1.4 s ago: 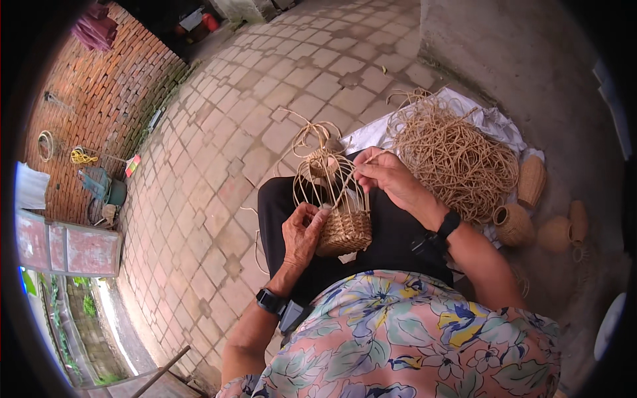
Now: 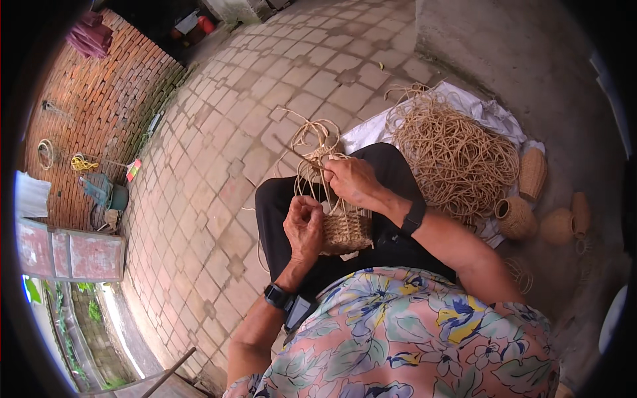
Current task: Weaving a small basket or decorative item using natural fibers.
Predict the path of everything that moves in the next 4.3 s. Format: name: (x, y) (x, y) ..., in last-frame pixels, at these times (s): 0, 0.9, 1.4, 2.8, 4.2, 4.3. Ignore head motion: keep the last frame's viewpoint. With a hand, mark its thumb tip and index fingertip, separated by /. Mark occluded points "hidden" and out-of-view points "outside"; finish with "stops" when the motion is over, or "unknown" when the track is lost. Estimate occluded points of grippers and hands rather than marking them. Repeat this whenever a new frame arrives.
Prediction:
thin wicker weaving strand: (317, 165) (356, 166) (337, 158) (354, 193) (366, 188) (364, 186)
left hand: (319, 207)/(315, 205) (334, 203)/(332, 197) (342, 203)/(340, 200) (324, 217)/(326, 216) (331, 208)/(333, 200) (333, 209)/(335, 201)
right hand: (332, 176)/(332, 175) (361, 159)/(357, 161) (338, 175)/(337, 172) (354, 181)/(357, 190) (372, 178)/(372, 181) (368, 176)/(367, 178)

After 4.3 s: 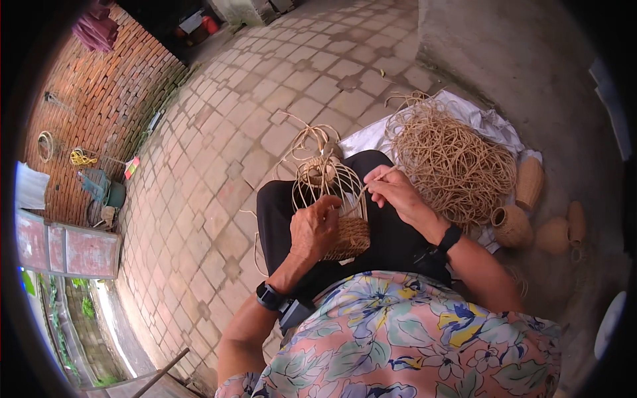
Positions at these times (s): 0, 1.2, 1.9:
thin wicker weaving strand: (364, 190) (354, 196) (366, 221)
left hand: (333, 212)/(335, 204) (324, 203)/(325, 199) (326, 213)/(328, 208)
right hand: (369, 181)/(368, 183) (357, 189)/(355, 189) (376, 219)/(372, 220)

